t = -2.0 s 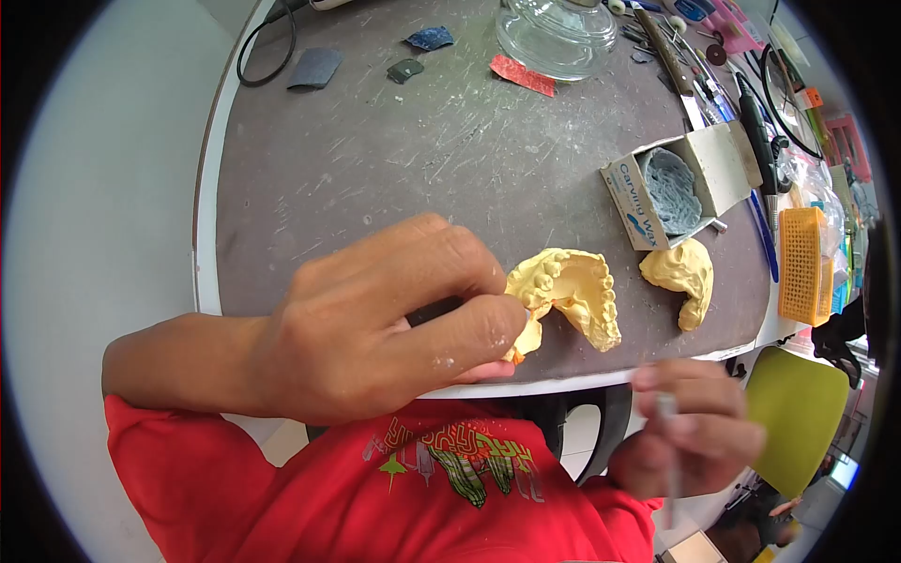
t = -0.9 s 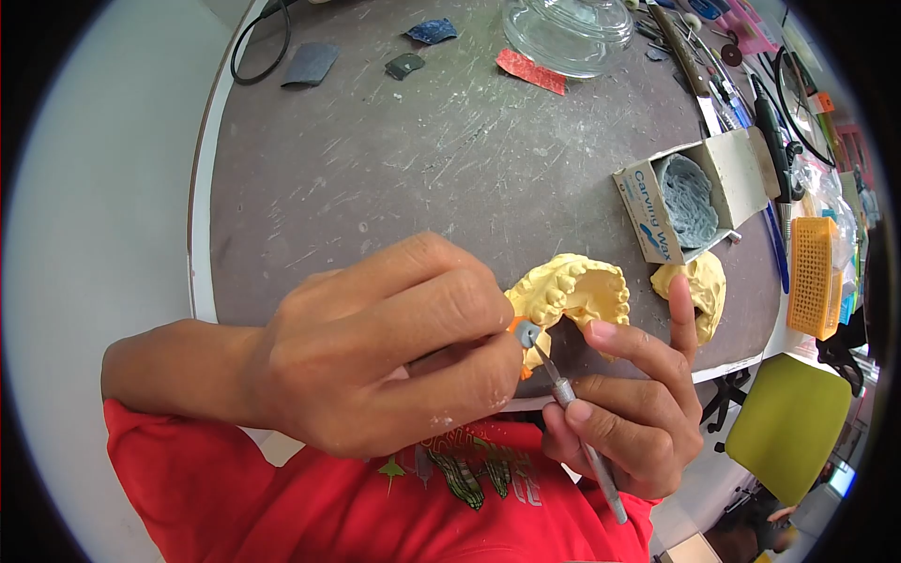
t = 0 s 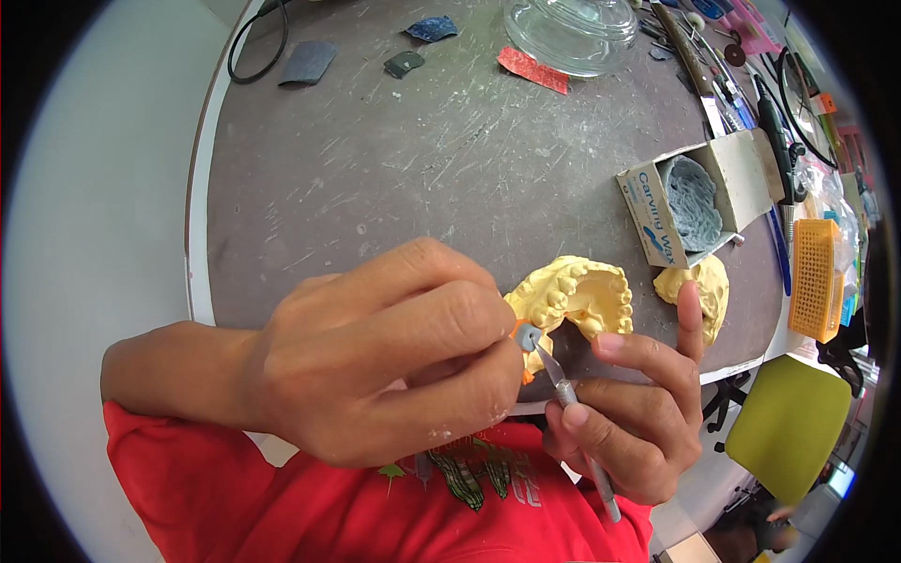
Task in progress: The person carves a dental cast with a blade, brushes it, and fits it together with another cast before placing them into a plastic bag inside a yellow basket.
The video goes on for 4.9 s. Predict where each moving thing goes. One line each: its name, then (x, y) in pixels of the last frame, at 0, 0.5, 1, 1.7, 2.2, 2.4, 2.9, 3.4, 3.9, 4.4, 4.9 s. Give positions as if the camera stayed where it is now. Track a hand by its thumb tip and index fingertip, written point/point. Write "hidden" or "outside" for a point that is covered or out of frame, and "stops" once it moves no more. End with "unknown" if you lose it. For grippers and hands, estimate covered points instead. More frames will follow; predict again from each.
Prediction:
silver craft knife: (577, 426) (577, 424) (727, 377) (604, 437) (587, 435) (586, 434) (583, 429) (587, 421) (730, 373) (596, 434) (589, 433)
left hand: (488, 376)/(501, 346) (488, 375)/(497, 349) (497, 358)/(531, 337) (495, 363)/(505, 343) (503, 376)/(498, 344) (501, 373)/(501, 341) (496, 369)/(496, 343) (493, 365)/(497, 343) (486, 359)/(539, 333) (494, 359)/(499, 339) (492, 366)/(490, 342)
right hand: (538, 410)/(563, 413) (541, 402)/(565, 412) (692, 317)/(728, 326) (548, 416)/(604, 410) (543, 413)/(589, 415) (543, 410)/(585, 418) (544, 404)/(581, 415) (548, 402)/(582, 414) (711, 311)/(727, 329) (541, 421)/(597, 420) (548, 415)/(593, 420)

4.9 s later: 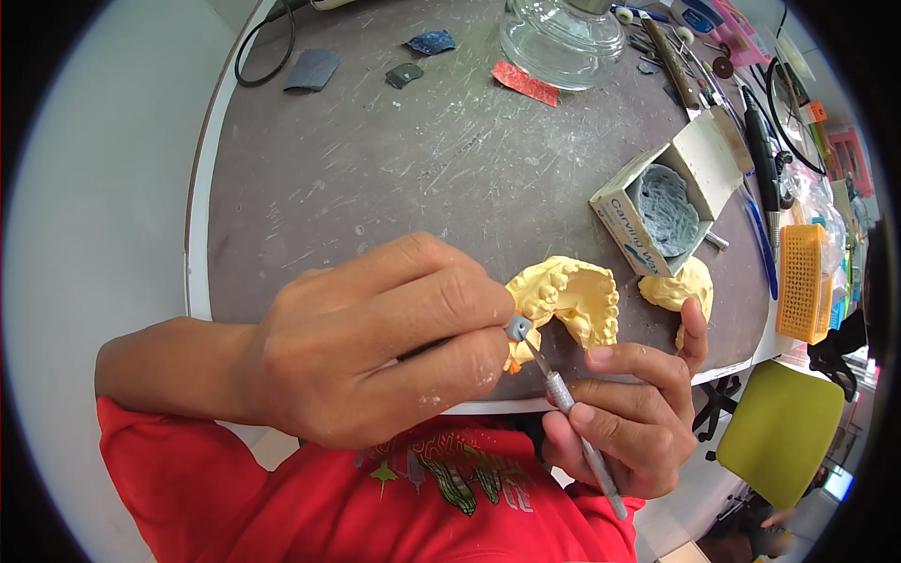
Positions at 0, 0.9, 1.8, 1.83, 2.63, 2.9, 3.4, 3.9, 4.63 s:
yellow dental cast with gray wax tooth: (565, 290) (564, 287) (512, 331) (512, 332) (507, 317) (506, 316) (503, 315) stops
silver craft knife: (579, 426) (574, 410) (748, 422) (750, 423) (592, 459) (604, 451) (583, 439) (578, 432) (579, 432)
left hand: (484, 361)/(482, 336) (488, 360)/(482, 335) (463, 363)/(527, 310) (470, 362)/(531, 314) (481, 381)/(535, 367) (483, 384)/(532, 364) (483, 387)/(523, 354) stops
right hand: (538, 410)/(582, 414) (534, 402)/(580, 409) (779, 415)/(761, 352) (768, 436)/(757, 369) (539, 419)/(587, 425) (547, 419)/(604, 419) (525, 409)/(584, 413) (521, 406)/(574, 410) (548, 409)/(572, 404)

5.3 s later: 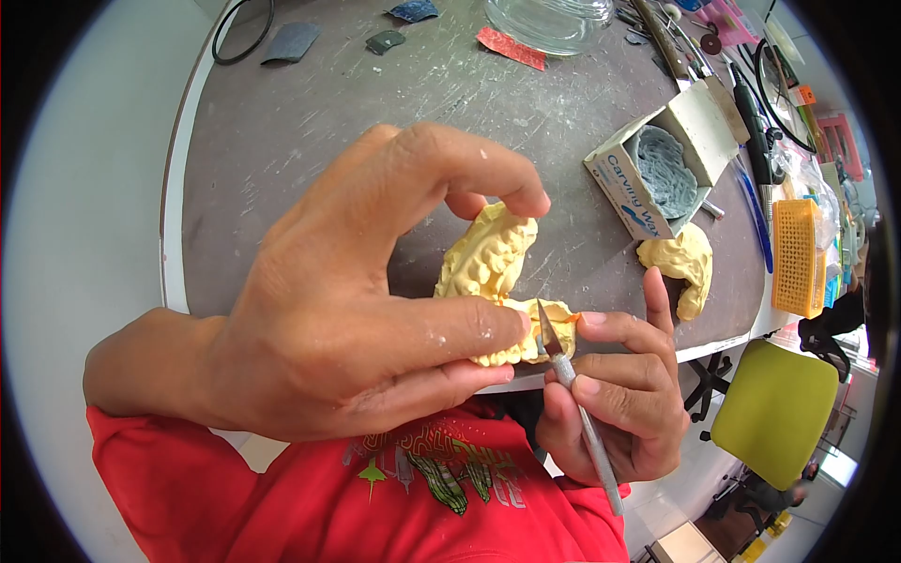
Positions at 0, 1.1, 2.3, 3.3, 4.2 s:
silver craft knife: (580, 407) (582, 407) (606, 439) (587, 414) (584, 413)
right hand: (546, 384)/(572, 379) (546, 386)/(579, 384) (548, 414)/(614, 415) (523, 396)/(583, 390) (520, 395)/(584, 387)

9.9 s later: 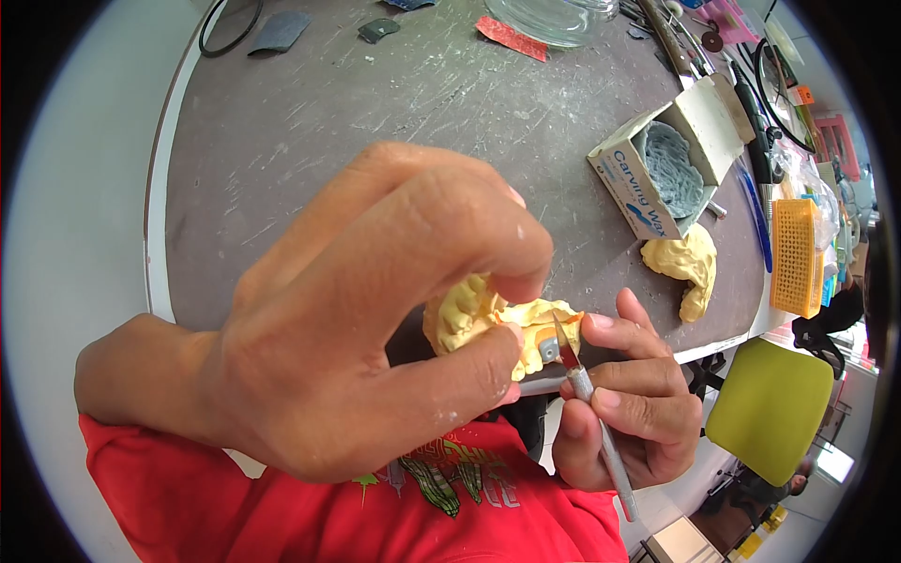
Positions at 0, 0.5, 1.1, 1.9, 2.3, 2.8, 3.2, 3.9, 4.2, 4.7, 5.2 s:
yellow dental cast with gray wax tooth: hidden (482, 322) (480, 323) (480, 326) (478, 325) (479, 292) (485, 293) (490, 340) (493, 322) (495, 333) (545, 312)
silver craft knife: (595, 417) (591, 418) (586, 414) (586, 416) (588, 417) (671, 433) (782, 418) (744, 200) stops
smaller yellow dental cast: (688, 260) (688, 260) (688, 260) (688, 260) (688, 260) (688, 260) (688, 260) (688, 260) (660, 227) (690, 278) (691, 270)
right hand: (530, 405)/(597, 391) (526, 400)/(592, 390) (524, 395)/(589, 389) (524, 398)/(586, 391) (526, 399)/(591, 391) (629, 420)/(691, 396) (786, 370)/(794, 370) (766, 243)/(790, 204) (672, 310)/(723, 259) (719, 316)/(717, 262) (718, 316)/(734, 246)

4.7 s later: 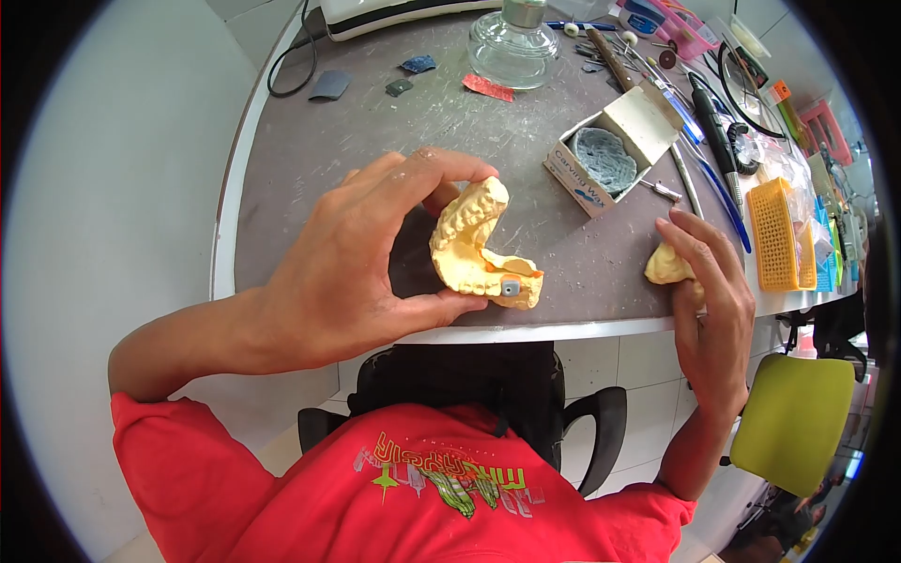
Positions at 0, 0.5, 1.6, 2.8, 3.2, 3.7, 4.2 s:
yellow dental cast with gray wax tooth: (470, 255) (484, 211) (491, 210) (486, 226) (472, 227) stops
silver craft knife: (684, 175) (684, 175) (711, 334) (729, 406) (590, 320) (564, 297) (556, 296)
smaller yellow dental cast: (670, 267) (669, 256) (655, 246) stops
left hand: (457, 298)/(489, 178) (488, 276)/(506, 126) (482, 262)/(487, 129) (472, 264)/(501, 230) (479, 271)/(489, 237) (482, 279)/(487, 239) (484, 279)/(485, 240)
right hand: (689, 282)/(666, 226) (686, 280)/(680, 211) (704, 309)/(716, 319) (749, 404)/(736, 389) (568, 312)/(603, 304) (534, 288)/(576, 294) (525, 286)/(566, 292)

